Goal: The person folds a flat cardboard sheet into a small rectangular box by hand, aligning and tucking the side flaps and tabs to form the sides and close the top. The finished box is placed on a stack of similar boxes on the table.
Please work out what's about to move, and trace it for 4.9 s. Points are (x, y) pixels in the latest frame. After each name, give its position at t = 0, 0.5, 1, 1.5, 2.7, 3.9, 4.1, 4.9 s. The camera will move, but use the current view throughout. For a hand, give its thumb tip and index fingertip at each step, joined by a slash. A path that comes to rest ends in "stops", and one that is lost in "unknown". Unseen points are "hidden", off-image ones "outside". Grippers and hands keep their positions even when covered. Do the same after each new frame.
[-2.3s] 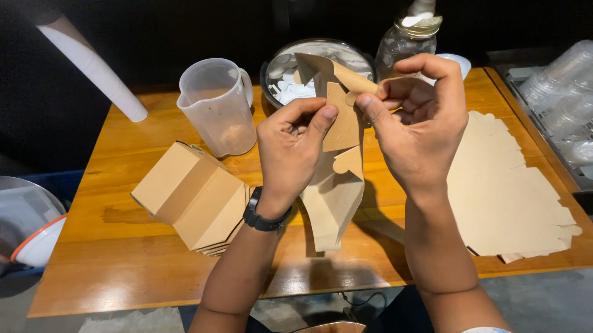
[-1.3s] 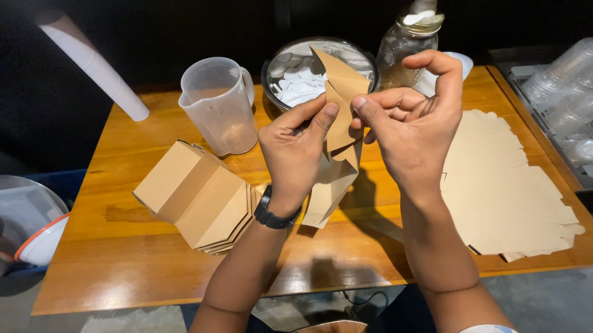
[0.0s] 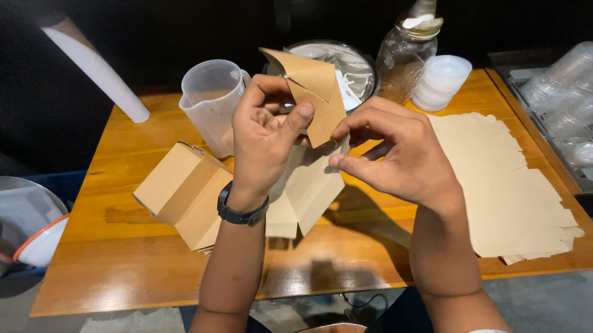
brown cardboard box blank: (313, 139) (313, 138) (321, 138) (316, 115) (341, 100) (308, 100) (326, 98) (305, 107)
left hand: (309, 105)/(293, 94) (315, 114)/(292, 105) (323, 123)/(294, 114) (319, 112)/(301, 105) (325, 169)/(347, 160) (304, 136)/(328, 134) (314, 135)/(329, 107) (315, 142)/(332, 118)
right hand: (328, 160)/(337, 140) (347, 130)/(350, 127) (349, 119)/(371, 134) (339, 118)/(365, 115) (455, 125)/(410, 62) (331, 145)/(340, 111) (332, 156)/(327, 124) (315, 178)/(352, 145)

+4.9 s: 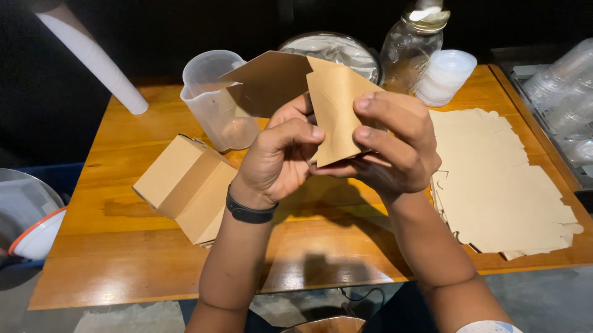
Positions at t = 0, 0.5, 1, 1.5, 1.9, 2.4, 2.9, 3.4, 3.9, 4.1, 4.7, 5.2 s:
brown cardboard box blank: (315, 97) (318, 100) (328, 97) (250, 101) (243, 77) (256, 73) (306, 53) (294, 63) (293, 65) (291, 66) (287, 72) (292, 82)
left hand: (323, 134)/(341, 109) (327, 122)/(340, 87) (334, 105)/(342, 97) (296, 94)/(286, 72) (335, 108)/(311, 94) (299, 104)/(299, 93) (304, 100)/(307, 89) (312, 95)/(311, 88) (315, 106)/(306, 89) (310, 103)/(303, 88) (316, 98)/(307, 85) (327, 103)/(314, 77)
right hand: (324, 170)/(364, 137) (330, 176)/(352, 145) (328, 179)/(349, 149) (345, 123)/(348, 124) (336, 121)/(327, 100) (328, 126)/(329, 83) (316, 116)/(323, 105) (337, 111)/(345, 106) (343, 105)/(354, 112) (346, 103)/(354, 110) (344, 102)/(350, 101) (349, 103)/(352, 101)

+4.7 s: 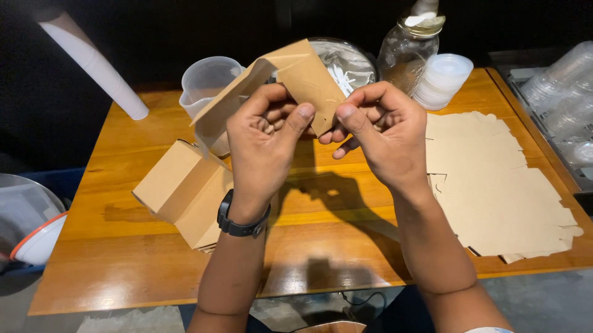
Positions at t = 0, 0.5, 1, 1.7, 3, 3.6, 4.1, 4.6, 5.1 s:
brown cardboard box blank: (283, 79) (287, 89) (301, 92) (345, 78) (281, 106) (298, 102) (302, 109) (306, 106) (304, 94)
left hand: (311, 104)/(303, 91) (322, 109)/(309, 83) (325, 130)/(333, 106) (306, 128)/(323, 116) (325, 147)/(323, 117) (329, 114)/(329, 104) (326, 116)/(321, 118) (330, 111)/(333, 105) (331, 103)/(322, 88)
right hand: (339, 108)/(345, 107) (344, 109)/(348, 106) (356, 99)/(353, 98) (370, 100)/(364, 107) (345, 112)/(350, 84) (354, 100)/(376, 69) (351, 94)/(386, 75) (348, 104)/(378, 80) (352, 93)/(356, 96)

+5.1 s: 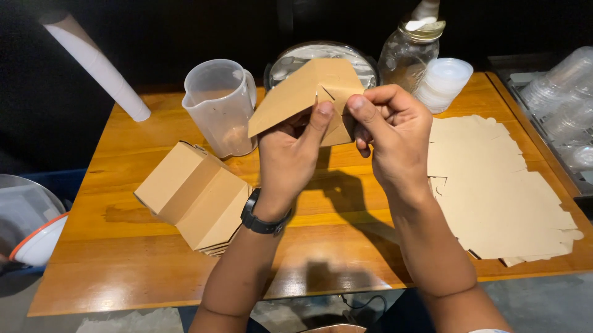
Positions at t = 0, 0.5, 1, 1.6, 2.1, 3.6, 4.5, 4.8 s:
left hand: (332, 106)/(323, 91) (317, 103)/(299, 84) (326, 104)/(313, 87) (337, 114)/(326, 100) (327, 143)/(319, 115) (320, 107)/(308, 107) (331, 118)/(321, 123) (335, 124)/(325, 113)
right hand: (353, 97)/(356, 99) (346, 105)/(352, 106) (347, 105)/(355, 111) (341, 111)/(359, 120) (320, 167)/(336, 125) (333, 121)/(338, 118) (340, 118)/(344, 123) (336, 125)/(345, 118)

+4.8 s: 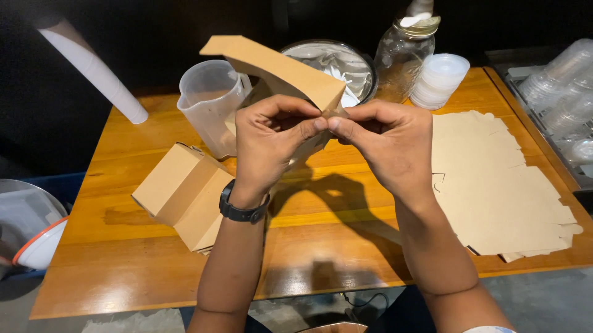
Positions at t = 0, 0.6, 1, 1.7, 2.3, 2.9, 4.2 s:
brown cardboard box blank: (292, 91) (298, 92) (295, 92) (326, 108) (312, 91) (306, 99) (293, 76)
left hand: (326, 123)/(316, 112) (320, 104)/(318, 103) (316, 105)/(317, 104) (326, 115)/(323, 103) (318, 108)/(312, 105) (304, 106)/(304, 114) (294, 101)/(304, 81)
right hand: (328, 123)/(337, 117) (330, 113)/(336, 107) (328, 108)/(333, 106) (329, 110)/(371, 86) (325, 112)/(354, 85) (317, 119)/(339, 87) (310, 131)/(327, 101)

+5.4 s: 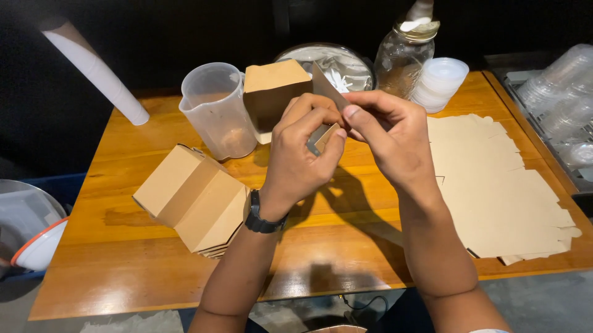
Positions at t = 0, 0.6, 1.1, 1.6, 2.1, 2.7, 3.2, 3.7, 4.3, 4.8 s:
brown cardboard box blank: (292, 97) (299, 73) (243, 73) (252, 118) (254, 120) (257, 135) (257, 137) (262, 125) (248, 155) (251, 160)
left hand: (340, 130)/(345, 128) (321, 106)/(321, 106) (305, 103)/(308, 93) (300, 121)/(290, 91) (282, 137)/(276, 118) (267, 155)/(263, 137) (264, 160)/(260, 144) (267, 161)/(264, 146) (268, 162)/(265, 149) (271, 163)/(269, 152)
right hand: (349, 108)/(344, 98) (359, 105)/(349, 95) (353, 121)/(347, 116) (359, 113)/(353, 103) (360, 106)/(356, 104) (353, 110)/(348, 100) (355, 105)/(353, 103) (357, 109)/(352, 108) (348, 120)/(343, 119) (346, 135)/(344, 129)

